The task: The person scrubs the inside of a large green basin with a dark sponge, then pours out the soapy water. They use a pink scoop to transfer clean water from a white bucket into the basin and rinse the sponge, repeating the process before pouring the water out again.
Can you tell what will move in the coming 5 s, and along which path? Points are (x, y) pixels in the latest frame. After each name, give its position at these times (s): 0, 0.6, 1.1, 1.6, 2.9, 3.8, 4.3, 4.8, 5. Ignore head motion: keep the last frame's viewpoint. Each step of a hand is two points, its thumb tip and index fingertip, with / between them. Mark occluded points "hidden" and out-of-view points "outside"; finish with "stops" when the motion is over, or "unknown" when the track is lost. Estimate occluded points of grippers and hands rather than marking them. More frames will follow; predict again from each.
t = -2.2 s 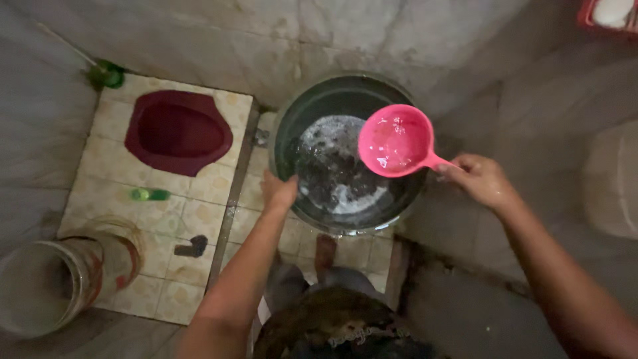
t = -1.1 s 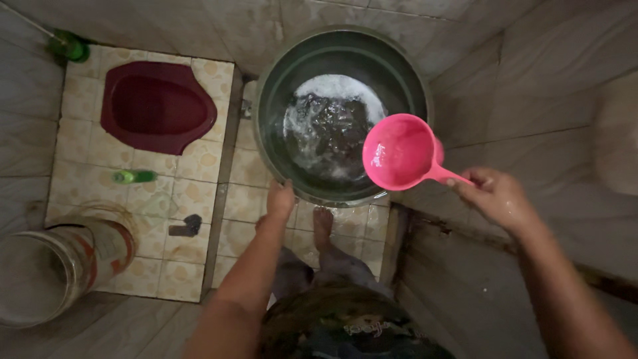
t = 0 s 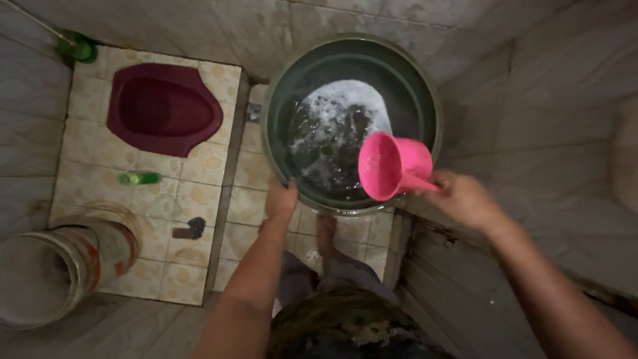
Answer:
pink plastic scoop: (395, 167) (328, 112) (442, 56) (336, 122) (81, 228) (26, 284) (40, 285) stops
left hand: (293, 179)/(278, 180) (310, 185)/(290, 167) (334, 199)/(330, 184) (320, 172)/(332, 172) (68, 263)/(83, 257) outside (71, 267)/(81, 268) (113, 199)/(126, 198) (157, 170)/(162, 170)
right hand: (418, 194)/(425, 184) (335, 169)/(345, 163) (418, 137)/(427, 129) (367, 167)/(356, 175) (82, 271)/(78, 267) (69, 272)/(78, 260) (199, 219)/(203, 214) (283, 181)/(286, 181) (326, 171)/(326, 171)

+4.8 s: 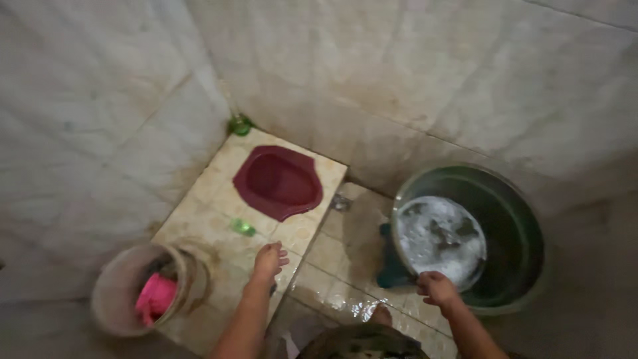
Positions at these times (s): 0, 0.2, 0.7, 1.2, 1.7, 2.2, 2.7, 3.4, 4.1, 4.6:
large green basin: (469, 239) (469, 239) (469, 239) (469, 245) (491, 237) (497, 234) (499, 228) (509, 240) (516, 248) (518, 250)
left hand: (279, 243)/(281, 246) (318, 231)/(314, 232) (393, 229)/(382, 228) (397, 236)/(386, 236) (423, 223)/(412, 222) (437, 209)/(430, 207) (456, 193)/(447, 192) (502, 194)/(491, 192) (536, 197)/(514, 192) (557, 197)/(530, 187)
right hand: (420, 272)/(418, 273) (462, 275)/(457, 275) (512, 313)/(524, 311) (519, 300)/(529, 315) (545, 291)/(549, 305) (545, 294)/(548, 306) (532, 298)/(532, 308) (517, 319)/(512, 328) (519, 324)/(502, 330) (519, 323)/(505, 326)

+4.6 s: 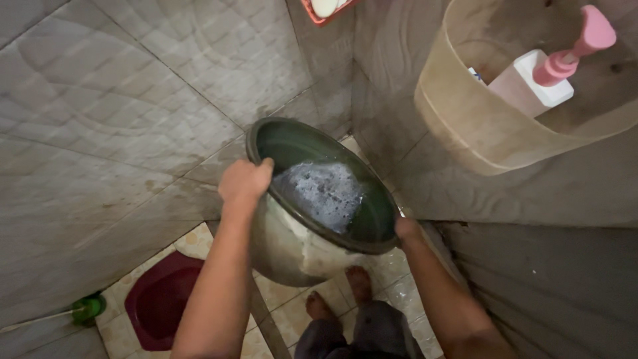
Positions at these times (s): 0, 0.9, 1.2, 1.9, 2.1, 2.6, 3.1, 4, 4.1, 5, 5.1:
large green basin: (317, 201) (319, 203) (320, 203) (321, 201) (320, 201) (319, 202) (319, 202) (312, 202) (312, 201) (314, 187) (316, 185)
left hand: (269, 161)/(251, 172) (291, 149)/(267, 136) (295, 149)/(271, 134) (311, 148)/(288, 132) (312, 147)/(289, 128) (310, 146)/(292, 128) (316, 146)/(301, 126) (324, 145)/(312, 125) (325, 145)/(314, 123) (346, 138)/(333, 109) (350, 138)/(340, 109)
right hand: (397, 212)/(396, 221) (398, 223)/(396, 227) (396, 222)/(395, 229) (392, 235)/(389, 243) (391, 237)/(387, 247) (386, 244)/(384, 253) (380, 251)/(378, 257) (366, 254)/(359, 260) (365, 253)/(358, 259) (366, 251)/(358, 256) (366, 249)/(357, 253)

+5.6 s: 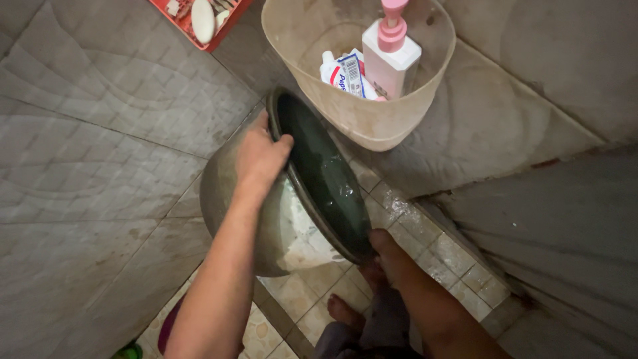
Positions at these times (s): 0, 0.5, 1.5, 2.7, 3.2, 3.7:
large green basin: (289, 185) (282, 186) (272, 183) (273, 181) (278, 173) (261, 188)
left hand: (288, 138)/(271, 108) (293, 136)/(272, 105) (284, 139)/(256, 104) (254, 164)/(229, 128) (200, 216)/(180, 192) (203, 257)/(192, 245)
right hand: (363, 227)/(355, 236) (358, 229)/(352, 236) (351, 224)/(346, 234) (354, 224)/(355, 223) (374, 174)/(388, 170) (350, 161)/(360, 154)

